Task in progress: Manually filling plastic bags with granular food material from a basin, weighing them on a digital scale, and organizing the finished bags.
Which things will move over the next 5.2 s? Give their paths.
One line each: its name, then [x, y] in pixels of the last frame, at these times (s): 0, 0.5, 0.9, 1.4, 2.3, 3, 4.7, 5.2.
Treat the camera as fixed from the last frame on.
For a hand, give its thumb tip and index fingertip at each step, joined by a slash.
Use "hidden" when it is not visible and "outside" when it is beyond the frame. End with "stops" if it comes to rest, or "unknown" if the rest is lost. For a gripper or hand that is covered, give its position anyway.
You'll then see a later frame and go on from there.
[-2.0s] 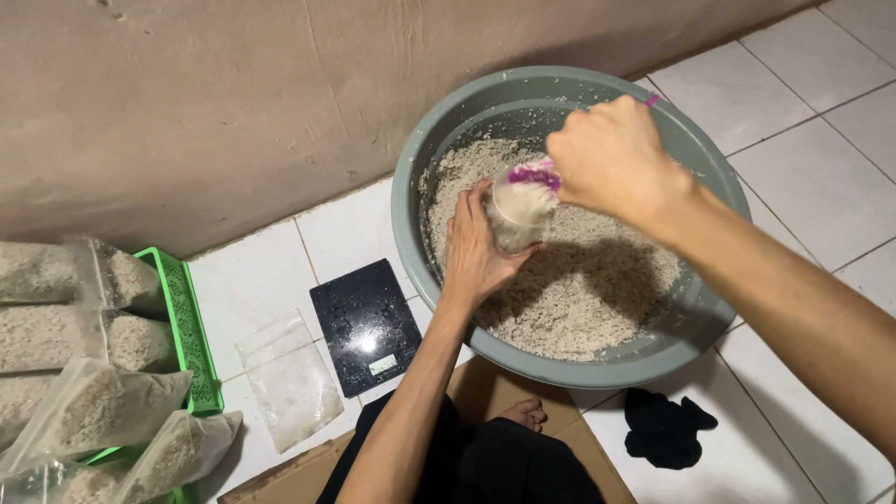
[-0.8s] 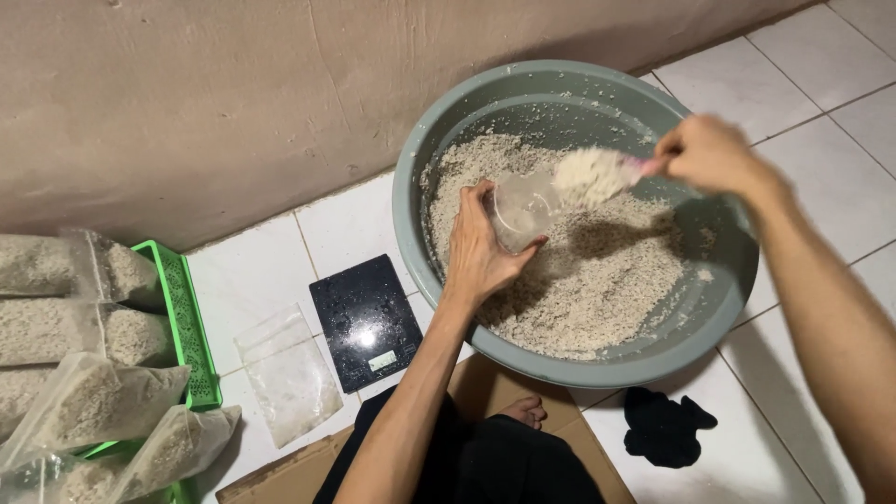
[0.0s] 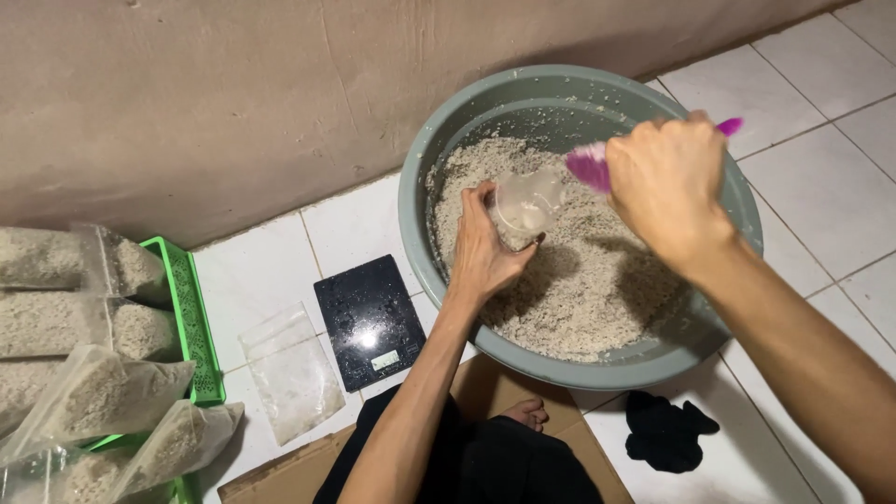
purple plastic scoop: [602, 165] [597, 246] [597, 246] [597, 246] [603, 259] [659, 154] [591, 255] [591, 255]
clear plastic bag of grains: [524, 207] [513, 209] [540, 184] [524, 194] [530, 202] [531, 201] [526, 216] [565, 168]
left hand: [535, 244]/[499, 184] [534, 236]/[490, 183] [499, 211]/[468, 154] [502, 199]/[493, 167] [510, 203]/[502, 186] [510, 205]/[498, 179] [492, 194]/[479, 174] [491, 205]/[483, 160]
right hand: [643, 165]/[650, 173] [509, 287]/[515, 257] [512, 247]/[544, 173] [504, 257]/[503, 220] [619, 261]/[635, 252] [694, 158]/[710, 171] [500, 261]/[510, 206] [525, 190]/[551, 197]

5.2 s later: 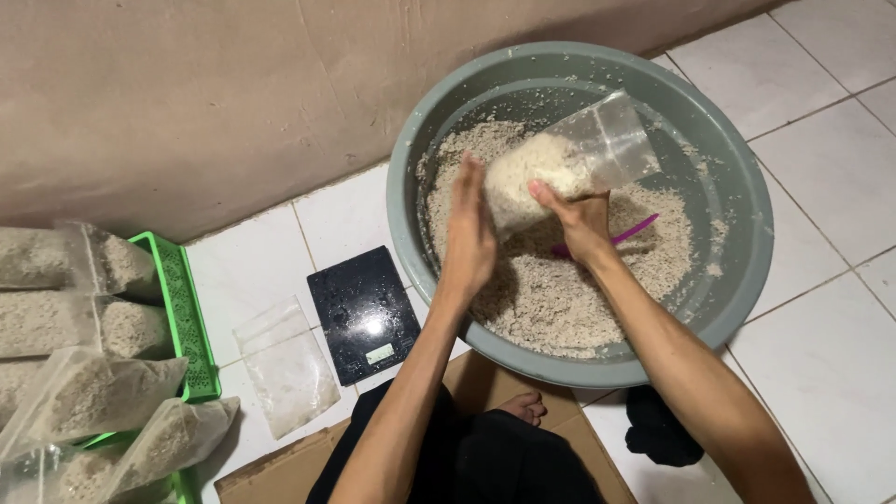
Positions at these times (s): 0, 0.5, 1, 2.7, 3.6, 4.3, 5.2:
clear plastic bag of grains: [560, 164] [596, 151] [570, 167] [564, 165] [337, 313] [347, 298] [350, 295]
left hand: [483, 204]/[474, 157] [508, 228]/[512, 211] [501, 203]/[496, 191] [506, 219]/[497, 194] [314, 368]/[269, 348] [330, 345]/[301, 315] [345, 343]/[301, 315]
right hand: [519, 187]/[547, 193] [562, 162]/[588, 151] [558, 187]/[562, 168] [620, 185]/[543, 196] [341, 344]/[336, 333] [331, 341]/[339, 304] [350, 330]/[352, 299]

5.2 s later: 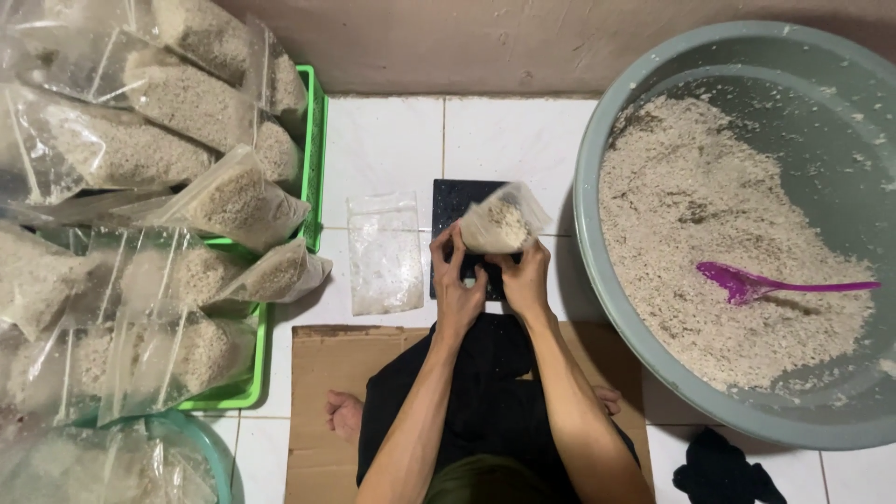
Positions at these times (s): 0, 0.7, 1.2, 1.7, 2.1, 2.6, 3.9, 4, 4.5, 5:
purple plastic scoop: [770, 286] [770, 286] [770, 286] [770, 286] [770, 286] [770, 286] [821, 285] [806, 288] [792, 240] [646, 165]
clear plastic bag of grains: [498, 224] [485, 213] stops
left hand: [482, 269]/[458, 223] [455, 265]/[449, 218] [453, 258]/[448, 217] [445, 257]/[446, 219] [449, 255]/[451, 223] [445, 253]/[448, 226] [466, 261]/[447, 240] [465, 259]/[445, 239] [460, 264]/[446, 235] [449, 259]/[436, 234]
right hand: [487, 258]/[503, 229] [495, 263]/[505, 211] [487, 262]/[502, 208] [497, 260]/[517, 207] [503, 252]/[523, 212] [510, 254]/[517, 238] [840, 299]/[845, 324] [839, 303]/[839, 322] [826, 252]/[825, 263] [671, 173]/[685, 180]

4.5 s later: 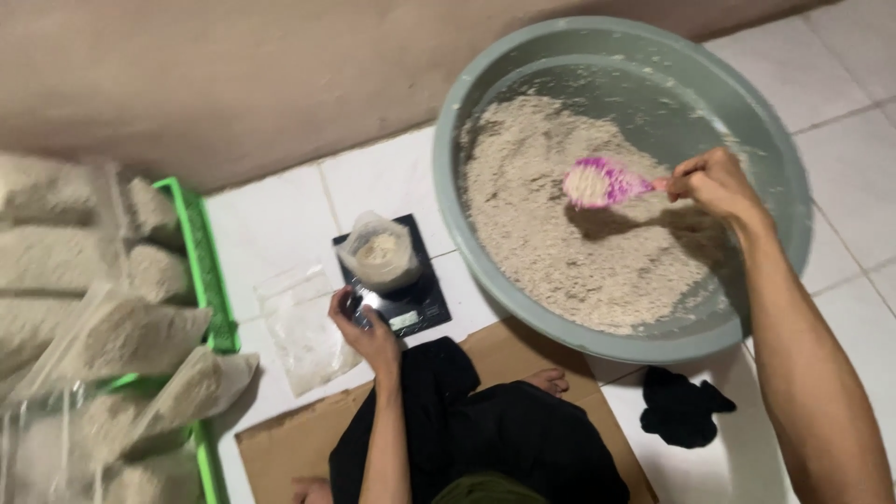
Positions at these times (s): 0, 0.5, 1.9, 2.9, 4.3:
purple plastic scoop: [634, 185] [484, 167] [393, 222] [603, 185] [757, 186]
left hand: [371, 308]/[347, 286] [359, 307]/[337, 288] [348, 302]/[336, 285] [364, 311]/[344, 292] [662, 133]/[646, 95]
right hand: [664, 185]/[667, 194] [508, 166]/[522, 169] [433, 215]/[449, 214] [621, 184]/[649, 179] [639, 109]/[614, 85]

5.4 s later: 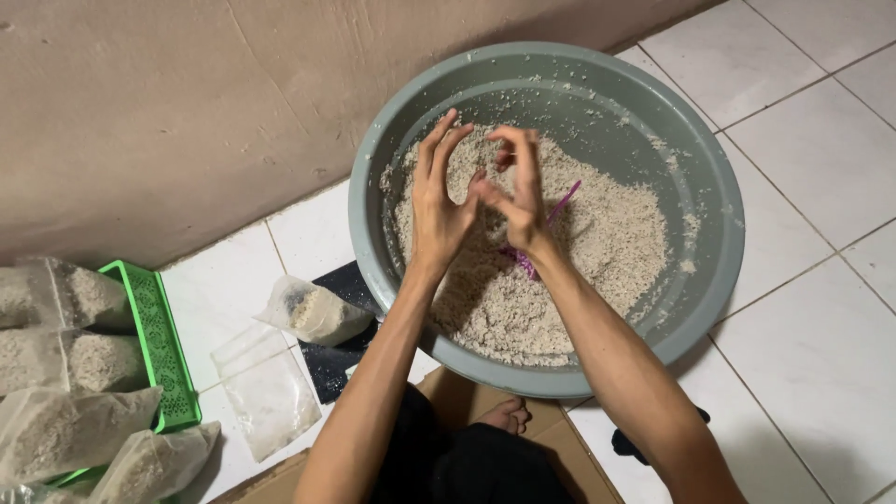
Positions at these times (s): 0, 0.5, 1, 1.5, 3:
left hand: [482, 168]/[472, 123] [467, 184]/[470, 139] [414, 142]/[390, 62] [421, 157]/[408, 80] [471, 233]/[482, 205]
right hand: [476, 178]/[486, 138] [476, 176]/[479, 160] [452, 226]/[437, 190] [497, 205]/[461, 150] [448, 236]/[450, 206]

